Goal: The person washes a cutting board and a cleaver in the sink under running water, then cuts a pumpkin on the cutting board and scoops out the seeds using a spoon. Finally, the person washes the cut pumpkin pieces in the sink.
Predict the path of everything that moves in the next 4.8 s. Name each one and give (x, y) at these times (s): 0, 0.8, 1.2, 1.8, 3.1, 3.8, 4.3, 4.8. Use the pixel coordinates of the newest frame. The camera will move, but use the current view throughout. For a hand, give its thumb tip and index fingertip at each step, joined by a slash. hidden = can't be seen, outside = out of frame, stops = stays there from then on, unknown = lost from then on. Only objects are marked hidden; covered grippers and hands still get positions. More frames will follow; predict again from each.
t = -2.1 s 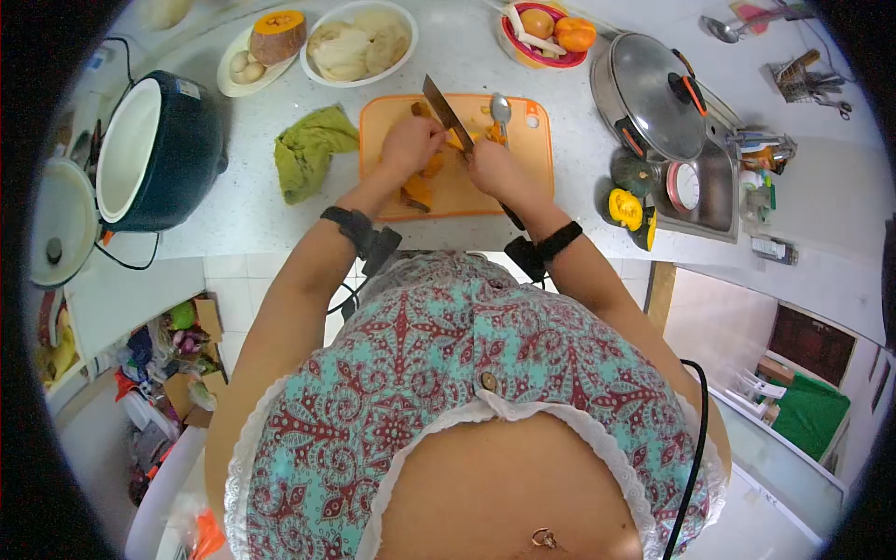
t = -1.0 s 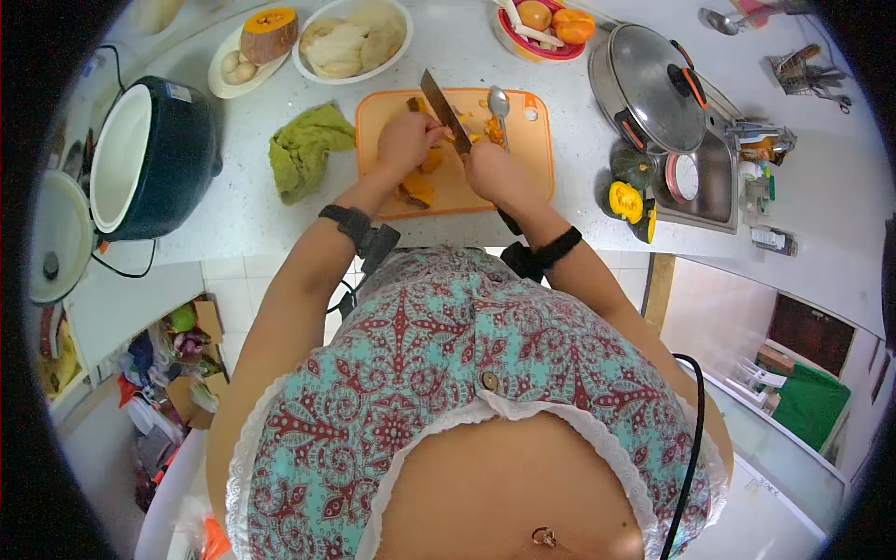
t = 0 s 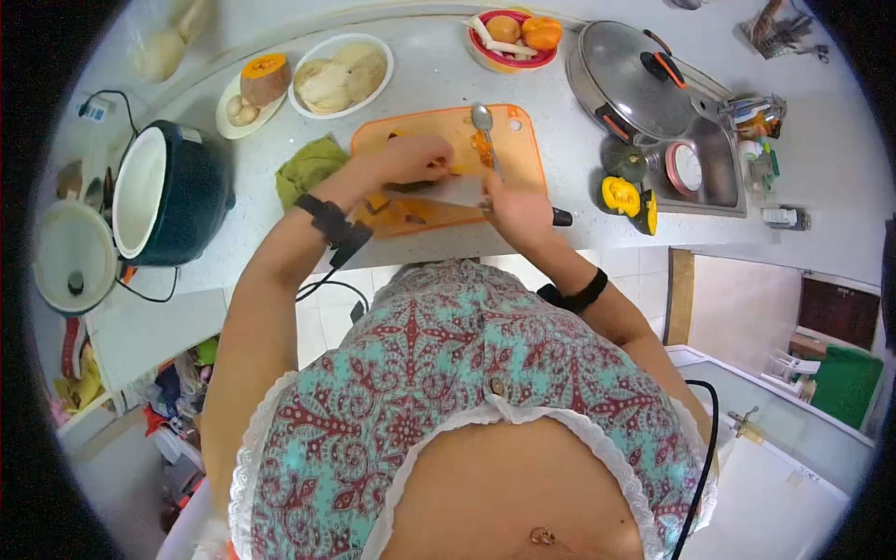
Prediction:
cleaver with black handle: (473, 193) (530, 147) (521, 153) stops
bunch of cut pumpkin pieces: (412, 189) (402, 187) (402, 179) (406, 176) (440, 145) (463, 145) (473, 162) (462, 169)
left hand: (441, 173)/(439, 167) (403, 182)/(403, 141) (397, 228)/(378, 173) (404, 198)/(409, 146) (448, 141)/(439, 126) (419, 214)/(421, 171) (402, 232)/(416, 192) (414, 198)/(413, 174)
right hand: (494, 202)/(497, 186) (531, 178)/(542, 167) (473, 197)/(477, 157) (428, 199)/(423, 146) (446, 120)/(423, 126) (486, 124)/(460, 120) (498, 140)/(469, 131) (483, 149)/(457, 140)

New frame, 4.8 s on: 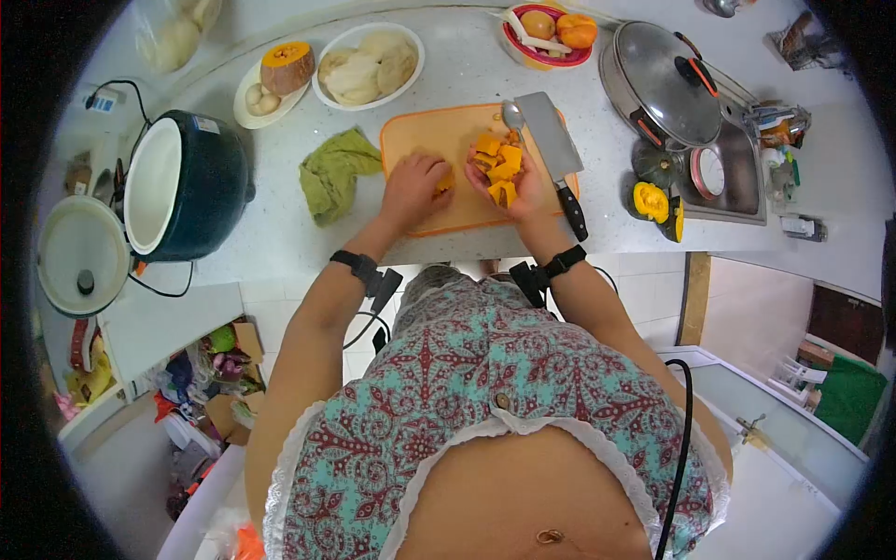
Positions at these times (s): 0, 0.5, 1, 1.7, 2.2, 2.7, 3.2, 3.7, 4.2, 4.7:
bunch of cut pumpkin pieces: (497, 167) (490, 170) (495, 168) (503, 156) (598, 191) (750, 260) (790, 245) (793, 194) (784, 191) (763, 159)
left hand: (448, 194)/(448, 170) (445, 151)/(428, 140) (486, 173)/(478, 140) (448, 162)/(443, 141) (518, 168)/(514, 150) (761, 256)/(764, 248) (798, 240)/(800, 233) (793, 157)/(789, 157) (780, 151)/(771, 140) (767, 145)/(763, 142)
right hand: (519, 147)/(493, 137) (517, 149)/(483, 141) (515, 147)/(486, 140) (533, 144)/(504, 133) (627, 188)/(611, 164) (759, 254)/(755, 242) (790, 247)/(790, 233) (799, 194)/(801, 185) (789, 186)/(787, 178) (763, 146)/(760, 142)

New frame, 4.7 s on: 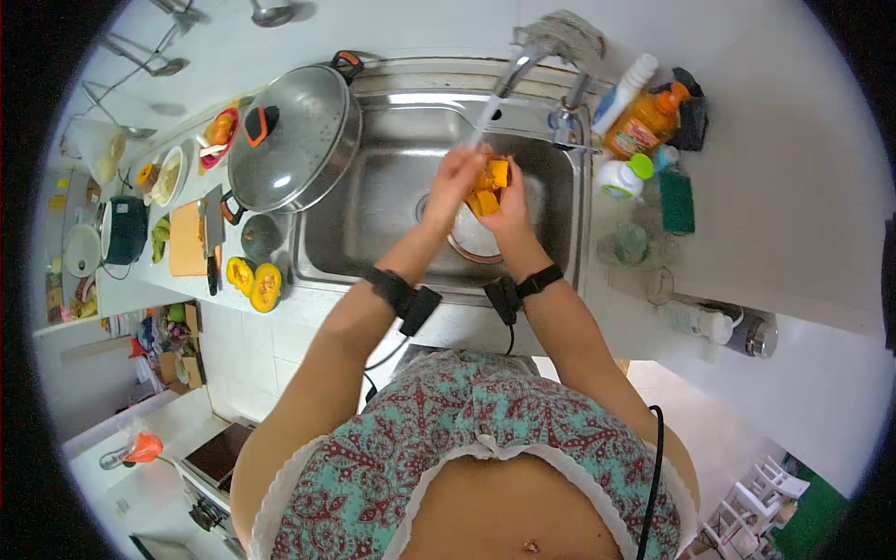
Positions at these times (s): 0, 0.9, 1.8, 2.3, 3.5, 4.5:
bunch of cut pumpkin pieces: (487, 185) (471, 166) (448, 163) (472, 154) (458, 162) (535, 150)
left hand: (471, 153)/(484, 151) (443, 145)/(462, 144) (414, 145)/(442, 133) (442, 134)/(462, 130) (431, 147)/(453, 139) (510, 134)/(522, 130)
right hand: (509, 158)/(487, 152) (490, 146)/(480, 144) (486, 139)/(469, 132) (493, 137)/(482, 133) (470, 142)/(458, 143) (552, 127)/(543, 134)

